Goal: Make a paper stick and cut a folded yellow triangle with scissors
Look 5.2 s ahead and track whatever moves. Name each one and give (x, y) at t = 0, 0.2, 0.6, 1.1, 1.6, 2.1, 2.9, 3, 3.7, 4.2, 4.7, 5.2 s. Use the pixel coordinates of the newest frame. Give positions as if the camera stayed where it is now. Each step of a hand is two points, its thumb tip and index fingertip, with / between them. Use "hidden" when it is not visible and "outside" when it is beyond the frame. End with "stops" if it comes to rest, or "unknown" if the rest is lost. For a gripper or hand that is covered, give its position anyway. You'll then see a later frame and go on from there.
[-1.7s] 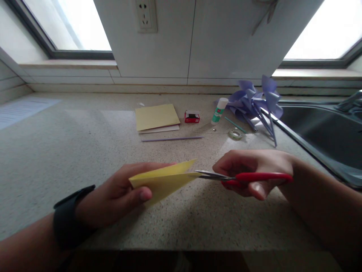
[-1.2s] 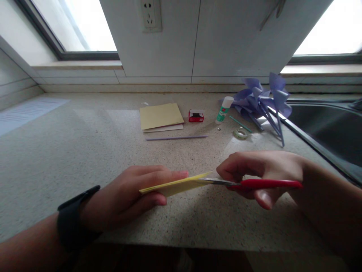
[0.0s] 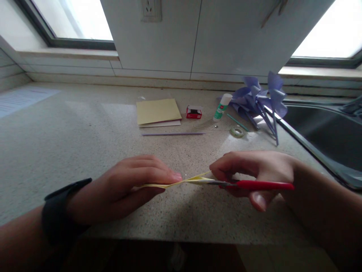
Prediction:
red-handled scissors: (242, 184) (243, 187) (245, 187) (245, 182) (249, 176) (251, 173) (249, 176) (247, 176) (242, 180) (240, 182) (238, 181) (236, 180)
folded yellow paper triangle: (176, 182) (175, 183) (175, 182) (174, 178) (170, 174) (167, 168) (176, 169) (177, 172) (180, 177) (178, 179) (177, 178) (176, 177)
left hand: (161, 189)/(187, 186) (166, 198)/(189, 180) (163, 189)/(186, 182) (162, 187)/(182, 181) (160, 182)/(178, 178) (159, 177)/(175, 165) (148, 179)/(177, 165) (147, 183)/(177, 170) (145, 185)/(176, 176) (141, 187)/(171, 177) (142, 186)/(171, 175) (147, 183)/(169, 175)
right hand: (275, 228)/(240, 189) (279, 226)/(240, 189) (280, 232)/(239, 189) (270, 207)/(241, 187) (284, 217)/(243, 185) (284, 211)/(244, 182) (276, 212)/(248, 180) (271, 213)/(246, 180) (263, 212)/(245, 186) (257, 211)/(245, 186) (252, 211)/(245, 183) (251, 211)/(245, 183)

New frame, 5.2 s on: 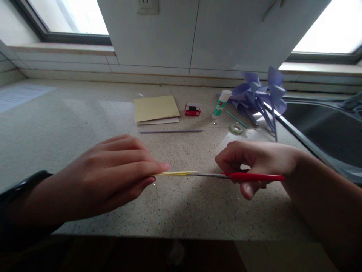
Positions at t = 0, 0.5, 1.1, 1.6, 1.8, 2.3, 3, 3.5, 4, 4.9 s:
left hand: (144, 181)/(166, 172) (144, 178)/(165, 171) (143, 181)/(164, 173) (143, 184)/(166, 177) (144, 183)/(166, 176) (148, 181)/(166, 167) (157, 182)/(172, 176) (157, 181)/(171, 171) (154, 172)/(167, 167) (156, 175)/(169, 168)
right hand: (249, 208)/(243, 179) (248, 205)/(243, 179) (245, 204)/(243, 178) (244, 207)/(242, 180) (243, 207)/(241, 180) (243, 204)/(242, 179) (243, 206)/(239, 181) (241, 203)/(239, 181) stops

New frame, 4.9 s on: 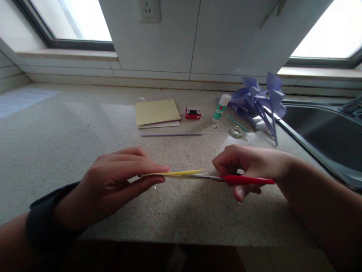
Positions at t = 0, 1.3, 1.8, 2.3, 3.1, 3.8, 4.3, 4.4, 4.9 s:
red-handled scissors: (228, 179) (227, 183) (226, 183) (227, 184) (226, 186) (227, 187) (247, 172) (256, 166) (257, 168)
folded yellow paper triangle: (173, 174) (177, 178) (180, 178) (180, 179) (181, 181) (179, 182) (176, 173) (173, 170) (169, 167)
left hand: (157, 179)/(169, 173) (161, 188)/(177, 175) (162, 188)/(178, 175) (163, 192)/(180, 180) (165, 193)/(180, 179) (166, 190)/(186, 175) (160, 177)/(174, 168) (157, 174)/(171, 166) (153, 170)/(165, 162)
right hand: (240, 208)/(239, 184) (242, 214)/(237, 186) (239, 213)/(237, 187) (239, 215)/(236, 188) (239, 218)/(236, 191) (241, 222)/(236, 190) (267, 203)/(250, 177) (272, 196)/(254, 173) (276, 198)/(257, 174)

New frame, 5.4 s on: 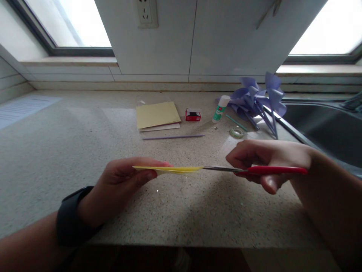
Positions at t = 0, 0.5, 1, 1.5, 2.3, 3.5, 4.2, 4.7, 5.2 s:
red-handled scissors: (253, 171) (251, 173) (251, 177) (248, 175) (247, 177) (241, 185) (240, 188) (238, 190) (236, 192)
folded yellow paper triangle: (170, 169) (172, 172) (173, 177) (173, 177) (173, 178) (179, 188) (181, 191) stops
left hand: (156, 173)/(166, 166) (158, 174)/(168, 167) (157, 181)/(172, 173) (157, 181)/(171, 174) (157, 179)/(170, 172) (166, 194)/(182, 183) (166, 195)/(184, 185) (167, 196)/(188, 186) (168, 198)/(189, 186)
right hand: (276, 197)/(256, 177) (272, 202)/(255, 178) (275, 207)/(253, 181) (265, 206)/(252, 180) (263, 209)/(252, 181) (258, 222)/(246, 188) (260, 228)/(247, 192) (252, 230)/(244, 197) (251, 236)/(244, 196)

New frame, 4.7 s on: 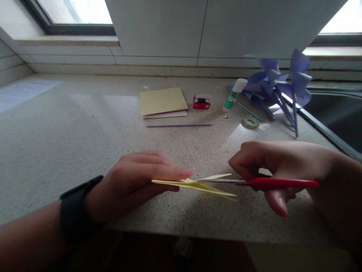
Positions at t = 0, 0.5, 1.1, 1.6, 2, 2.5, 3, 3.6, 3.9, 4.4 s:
red-handled scissors: (256, 184) (254, 186) (252, 188) (248, 190) (248, 190) (246, 190) (245, 190) (243, 189) (256, 179) (234, 131)
folded yellow paper triangle: (191, 184) (191, 185) (191, 185) (191, 184) (191, 185) (190, 186) (189, 186) (188, 185) (191, 179) (190, 166)
left hand: (176, 187)/(202, 177) (177, 189)/(203, 177) (178, 192)/(201, 181) (179, 191)/(204, 182) (178, 191)/(203, 182) (180, 191)/(201, 182) (179, 190)/(202, 181) (179, 189)/(203, 179) (175, 182)/(199, 176) (173, 174)/(187, 161)
right hand: (277, 230)/(261, 191) (276, 236)/(261, 191) (279, 246)/(260, 192) (275, 241)/(255, 191) (273, 244)/(258, 191) (274, 244)/(256, 190) (267, 243)/(255, 191) (262, 238)/(253, 189) (277, 225)/(262, 180) (223, 162)/(222, 146)

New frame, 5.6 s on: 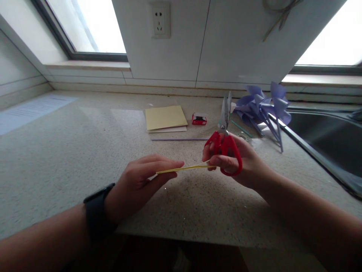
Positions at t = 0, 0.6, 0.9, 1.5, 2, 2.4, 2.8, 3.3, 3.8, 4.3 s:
red-handled scissors: (223, 138) (218, 135) (217, 134) (232, 132) (232, 136) (237, 135) (228, 136) (249, 125) (245, 127) (250, 125)
folded yellow paper triangle: (186, 168) (188, 170) (190, 169) (188, 169) (190, 164) (195, 171) (190, 170) (205, 164) (200, 159) (205, 158)
left hand: (174, 174)/(185, 165) (184, 183)/(196, 164) (186, 185)/(202, 164) (184, 183)/(196, 166) (180, 177)/(194, 157) (194, 216)/(204, 165) (188, 180)/(202, 150) (199, 147)/(192, 147) (196, 142)/(196, 143) (194, 145)/(191, 133)
right hand: (206, 161)/(211, 151) (197, 157)/(206, 146) (199, 156)/(206, 145) (203, 157)/(212, 144) (201, 162)/(212, 148) (204, 156)/(214, 145) (201, 161)/(208, 148) (217, 146)/(226, 138) (219, 146)/(226, 141) (220, 141)/(226, 134)

